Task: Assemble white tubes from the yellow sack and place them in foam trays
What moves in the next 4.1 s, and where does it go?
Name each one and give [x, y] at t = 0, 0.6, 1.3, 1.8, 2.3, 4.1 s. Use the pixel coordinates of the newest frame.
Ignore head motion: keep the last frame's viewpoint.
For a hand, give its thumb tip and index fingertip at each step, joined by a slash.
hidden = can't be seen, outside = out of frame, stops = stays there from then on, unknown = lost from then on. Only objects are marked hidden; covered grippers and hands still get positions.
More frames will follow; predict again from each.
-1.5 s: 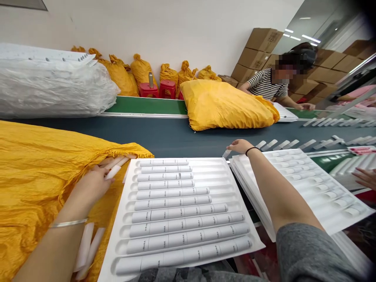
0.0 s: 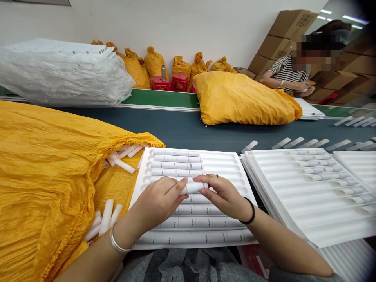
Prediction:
white plastic tube: [187, 187] [231, 138] [263, 144] stops
white plastic tube: hidden [130, 149] [144, 164] [179, 180] [189, 193] [232, 145]
white printed tube cap: [199, 186] [228, 141] hidden hidden hidden hidden
white printed tube cap: hidden hidden [218, 175] [210, 183] [202, 187] [229, 147]
left hand: [184, 197]/[190, 180] [140, 167]/[145, 156] [143, 168]/[143, 162] [178, 180]/[168, 168] [186, 197]/[186, 185] [130, 159]/[130, 165]
right hand: [201, 191]/[194, 181] [225, 145]/[226, 141] [218, 173]/[217, 174] [212, 188]/[208, 178] [208, 189]/[199, 180] [230, 137]/[237, 132]

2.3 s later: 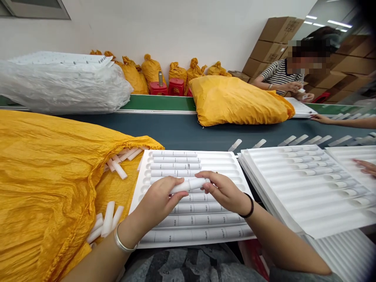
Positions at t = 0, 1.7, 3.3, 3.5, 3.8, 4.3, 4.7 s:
white plastic tube: [184, 186] [228, 144] [241, 137] stops
white plastic tube: hidden [139, 161] [166, 168] [172, 161] [219, 134] [219, 144] [231, 139]
white printed tube cap: [199, 183] [225, 146] hidden hidden hidden hidden hidden
white printed tube cap: hidden hidden [194, 178] [211, 153] [220, 139] [220, 148] hidden
left hand: [185, 194]/[184, 182] [130, 161]/[130, 167] [183, 187]/[181, 182] [190, 201]/[193, 173] unknown
right hand: [204, 185]/[196, 177] [226, 137]/[233, 132] [198, 183]/[189, 174] [193, 178]/[189, 174] [218, 139]/[221, 137] [222, 141]/[233, 134] [198, 160]/[194, 160]

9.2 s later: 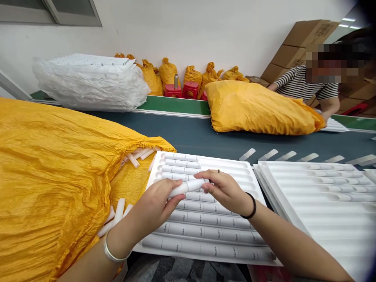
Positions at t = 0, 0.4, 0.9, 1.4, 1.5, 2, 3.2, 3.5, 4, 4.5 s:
white plastic tube: [183, 187] [189, 191] [186, 189] [199, 162] [224, 143] [234, 152] [258, 151] stops
white plastic tube: hidden hidden hidden hidden [127, 200] [131, 201] [187, 185] [190, 190] [212, 152] [222, 150]
white plastic tube: hidden hidden hidden hidden hidden hidden [128, 210] [128, 210] [130, 201] [132, 194]
white printed tube cap: [198, 184] [199, 189] [194, 189] [203, 164] [208, 162] [231, 155] hidden hidden hidden hidden
white printed tube cap: hidden hidden hidden hidden hidden hidden [197, 182] [196, 189] [211, 166] [220, 153]
left hand: [181, 197]/[183, 184] [183, 200]/[188, 187] [183, 200]/[186, 186] [155, 199]/[154, 180] [130, 199]/[128, 196] [128, 206]/[120, 209] [179, 195]/[185, 183] [181, 200]/[185, 187] [151, 195]/[149, 186] [133, 199]/[127, 204]
right hand: [203, 186]/[195, 178] [203, 185]/[196, 184] [197, 196]/[191, 180] [209, 165]/[209, 162] [221, 151]/[224, 150] [229, 153]/[236, 152] [203, 187]/[194, 179] [200, 192]/[192, 183] [214, 160]/[214, 155] [219, 151]/[223, 146]

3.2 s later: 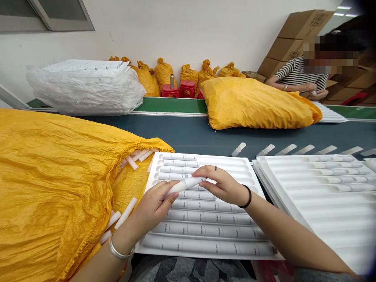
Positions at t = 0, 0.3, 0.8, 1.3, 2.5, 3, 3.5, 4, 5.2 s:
white plastic tube: [181, 185] [183, 190] [208, 150] [220, 148] [226, 145] stops
white plastic tube: [126, 213] [126, 213] [129, 203] [131, 197] [179, 187] [200, 149] [215, 146] [226, 145] [226, 145]
white plastic tube: hidden hidden hidden hidden hidden hidden [137, 164] [164, 177] [187, 187]
white printed tube cap: [194, 181] [193, 188] [209, 164] [218, 151] hidden hidden hidden hidden hidden
white printed tube cap: hidden hidden hidden [195, 179] [192, 183] [205, 150] [212, 149] hidden hidden
white printed tube cap: hidden hidden hidden hidden hidden [206, 187] [206, 187] [208, 183] [195, 184]
left hand: [177, 195]/[183, 183] [179, 200]/[182, 186] [149, 197]/[148, 187] [132, 201]/[127, 207] [180, 192]/[178, 186] [148, 173]/[150, 169] [135, 164]/[138, 161] [166, 180]/[166, 171] [180, 196]/[186, 175]
right hand: [200, 186]/[191, 178] [197, 191]/[189, 183] [212, 158]/[211, 153] [217, 149]/[221, 143] [196, 184]/[189, 177] [203, 156]/[203, 151] [214, 148]/[220, 144] [215, 187]/[213, 185] [196, 188]/[190, 179]

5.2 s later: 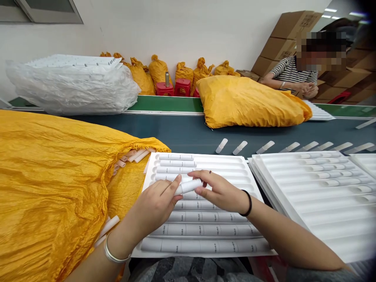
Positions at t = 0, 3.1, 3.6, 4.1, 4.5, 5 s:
white plastic tube: [184, 187] [241, 146] stops
white printed tube cap: hidden hidden hidden hidden [214, 186] [223, 200]
right hand: [194, 189]/[188, 180] [251, 207]/[248, 192] [210, 201]/[203, 177] unknown

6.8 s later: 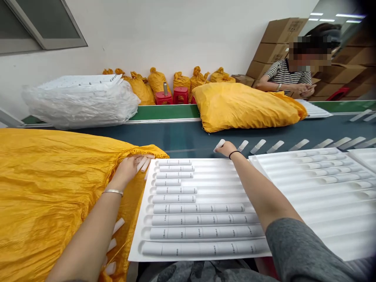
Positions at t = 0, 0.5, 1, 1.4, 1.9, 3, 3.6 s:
white plastic tube: hidden [139, 161] [153, 172] [170, 183] [181, 186] [210, 143] [211, 150]
white plastic tube: hidden hidden [117, 190] [117, 190] [117, 190] [130, 188] [150, 183]
white printed tube cap: hidden hidden [187, 160] [193, 176] [192, 183] [208, 145] hidden
left hand: [138, 162]/[140, 158] [142, 164]/[140, 162] [152, 175]/[144, 170] [171, 186]/[170, 179] [173, 195]/[179, 184] [129, 185]/[134, 179] [157, 185]/[158, 176]
right hand: [216, 149]/[219, 148] [207, 153]/[208, 155] [189, 164]/[186, 159] [198, 179]/[187, 172] [193, 182]/[188, 182] [207, 149]/[208, 147] [194, 169]/[192, 168]

